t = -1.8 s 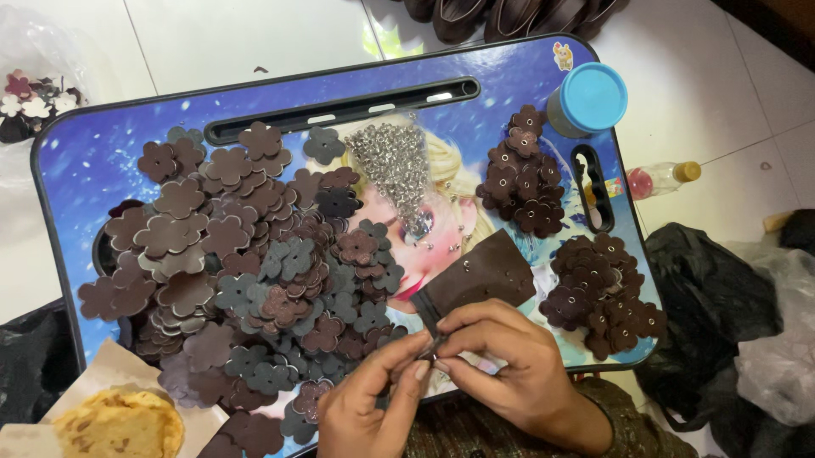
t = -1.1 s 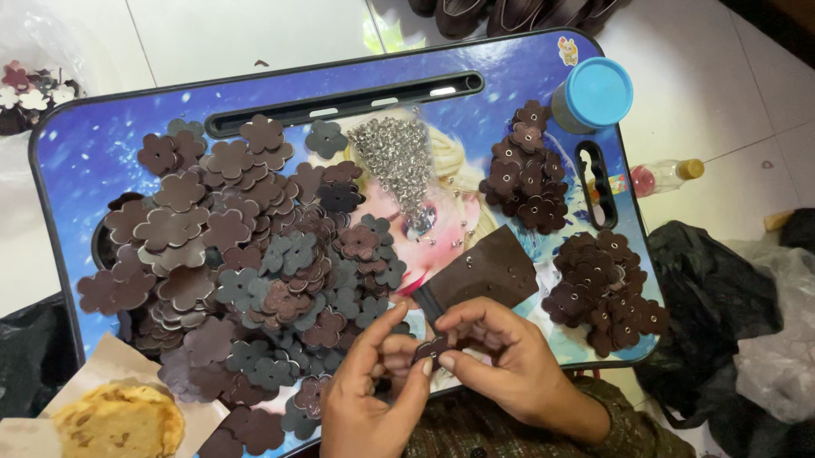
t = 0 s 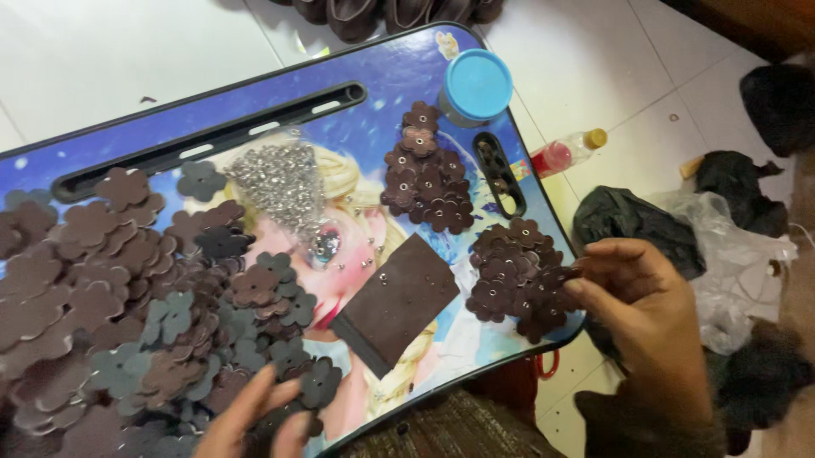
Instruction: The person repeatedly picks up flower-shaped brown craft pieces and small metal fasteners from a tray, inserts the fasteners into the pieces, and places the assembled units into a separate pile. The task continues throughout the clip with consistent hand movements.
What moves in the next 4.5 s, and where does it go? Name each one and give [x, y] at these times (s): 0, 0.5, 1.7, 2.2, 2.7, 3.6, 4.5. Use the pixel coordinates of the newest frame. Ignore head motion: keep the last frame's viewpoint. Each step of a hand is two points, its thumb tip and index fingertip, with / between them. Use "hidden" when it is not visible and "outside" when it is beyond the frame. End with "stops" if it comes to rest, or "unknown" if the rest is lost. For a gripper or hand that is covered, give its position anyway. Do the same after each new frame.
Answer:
brown leather flower piece: [560, 280] [553, 298] hidden hidden hidden hidden hidden
brown leather flower piece: hidden hidden [349, 364] [364, 382] [374, 352] [388, 355] [384, 382]
left hand: [301, 409]/[261, 369] [205, 424]/[170, 412] [359, 392]/[348, 367] [343, 383]/[342, 364] [367, 375]/[352, 331] [386, 382]/[379, 346] [374, 402]/[373, 373]
right hand: [574, 291]/[584, 258] [558, 298]/[560, 275] [421, 288]/[415, 276] outside [421, 380]/[415, 373] [407, 367]/[404, 358] [399, 396]/[382, 359]

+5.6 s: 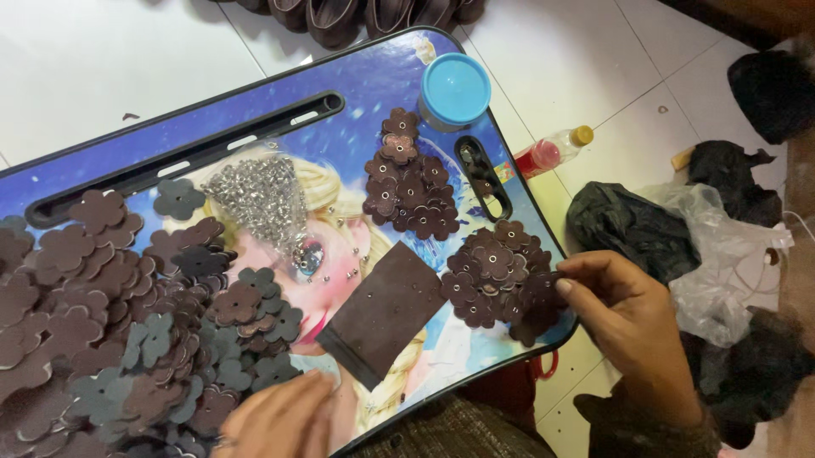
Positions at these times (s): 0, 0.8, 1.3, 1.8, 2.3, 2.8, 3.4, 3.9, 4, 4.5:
brown leather flower piece: hidden hidden hidden hidden [290, 397] [342, 378] [355, 369] [353, 371] [356, 372] [371, 382]
left hand: [331, 400]/[329, 374] [369, 403]/[376, 364] [222, 443]/[207, 432] [273, 397]/[240, 392] [300, 407]/[275, 405] [342, 394]/[303, 362] [359, 392]/[334, 354] [364, 393]/[340, 357] [366, 394]/[342, 359] [369, 401]/[349, 368]
right hand: [561, 284]/[560, 266] [455, 279]/[455, 259] [403, 254]/[400, 244] [403, 251]/[407, 242] [408, 353]/[397, 339] [391, 395]/[378, 389] [388, 380]/[371, 366] [383, 384]/[371, 371] [383, 385]/[371, 372] [391, 380]/[385, 362]

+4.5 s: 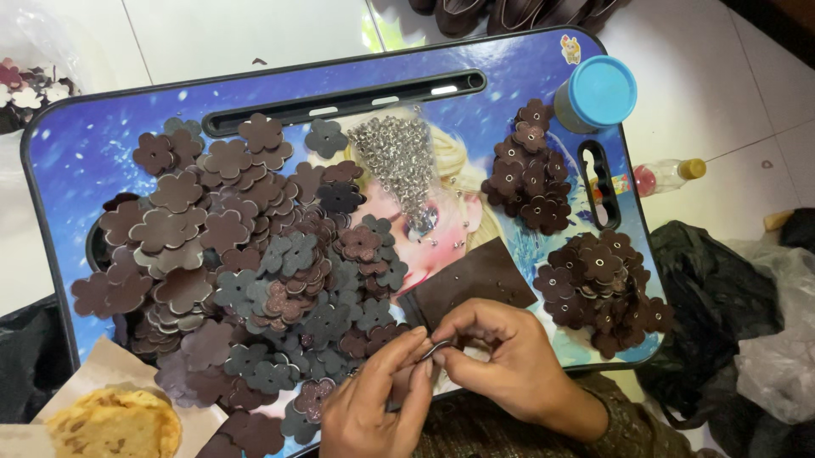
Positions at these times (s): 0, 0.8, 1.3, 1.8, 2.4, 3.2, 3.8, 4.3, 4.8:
brown leather flower piece: [434, 350] [429, 364] [436, 359] [469, 371] [455, 374] [599, 259] stops
left hand: [426, 368]/[415, 332] [418, 378]/[406, 332] [409, 374]/[374, 327] [442, 384]/[433, 379] [425, 383]/[408, 356] [278, 352]/[256, 335] [324, 351]/[315, 333] [321, 342]/[313, 332] [348, 351]/[348, 342]
right hand: [445, 356]/[442, 338] [439, 375]/[432, 354] [447, 375]/[451, 359] [459, 387]/[469, 377] [467, 383]/[463, 365] [630, 280]/[633, 268] [501, 286]/[506, 269] [482, 246]/[480, 231] [478, 263]/[483, 250]

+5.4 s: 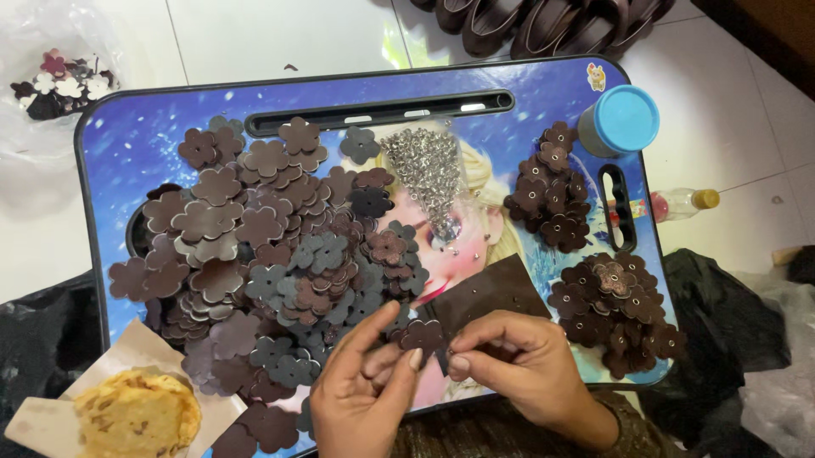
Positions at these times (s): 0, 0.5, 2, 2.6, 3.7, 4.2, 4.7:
brown leather flower piece: [422, 337] [434, 338] [422, 359] [545, 220] hidden hidden hidden
left hand: [414, 357]/[389, 306] [422, 358]/[404, 311] [413, 370]/[408, 316] [343, 351]/[328, 320] [392, 355]/[367, 343] [392, 352]/[371, 341] [392, 351]/[388, 335]
right hand: [464, 362]/[461, 349] [449, 358]/[450, 342] [438, 367]/[432, 343] [526, 239]/[538, 207] [478, 268]/[479, 255] [462, 288]/[467, 276] [445, 358]/[445, 343]

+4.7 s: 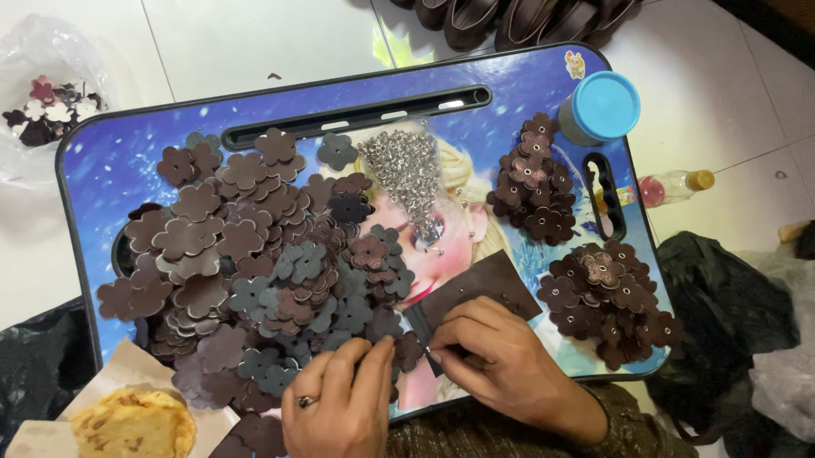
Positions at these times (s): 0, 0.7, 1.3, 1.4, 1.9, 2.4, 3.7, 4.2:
brown leather flower piece: [406, 351] [409, 352] [416, 342] [417, 343] [422, 353] [419, 358] [420, 324] [418, 321]
left hand: [388, 353]/[383, 338] [394, 356]/[386, 349] [407, 366]/[393, 323] [409, 364]/[393, 321] [419, 371]/[400, 325] [421, 372]/[390, 328] [422, 352]/[413, 322] [413, 351]/[415, 327]
right hand: [441, 358]/[440, 343] [451, 377]/[449, 367] [438, 362]/[438, 351] [438, 361]/[438, 349] [438, 360]/[440, 337] [437, 364]/[431, 347] [497, 291]/[493, 269] [478, 273]/[478, 259]

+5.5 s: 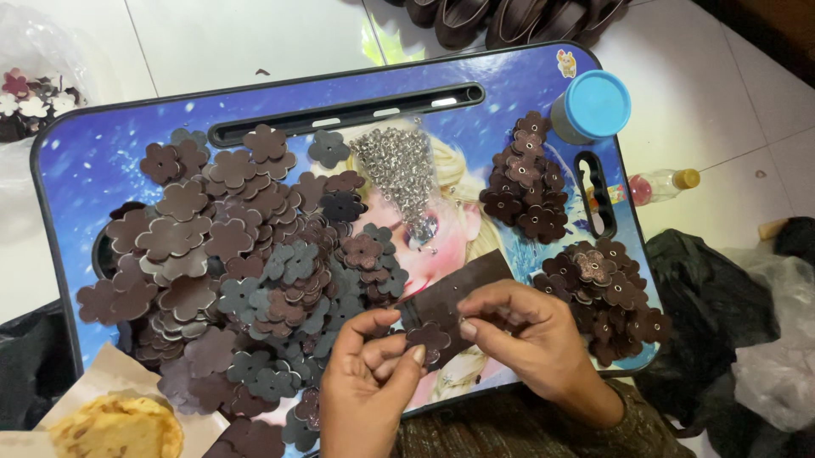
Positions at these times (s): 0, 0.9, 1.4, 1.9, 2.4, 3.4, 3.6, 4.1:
brown leather flower piece: [428, 342] [431, 333] [431, 341] [425, 361] [452, 377] [474, 409] [470, 408] [461, 395]
left hand: [418, 353]/[394, 315] [424, 354]/[402, 303] [425, 361]/[393, 307] [416, 372]/[389, 327] [442, 386]/[434, 374] [438, 412]/[454, 404] [437, 404]/[450, 394] [436, 402]/[449, 408]
right hand: [470, 330]/[465, 312] [450, 349]/[442, 339] [449, 353]/[446, 318] [437, 364]/[433, 331] [457, 379]/[475, 367] [475, 399]/[490, 392] [478, 401]/[486, 390] [499, 394]/[486, 356]

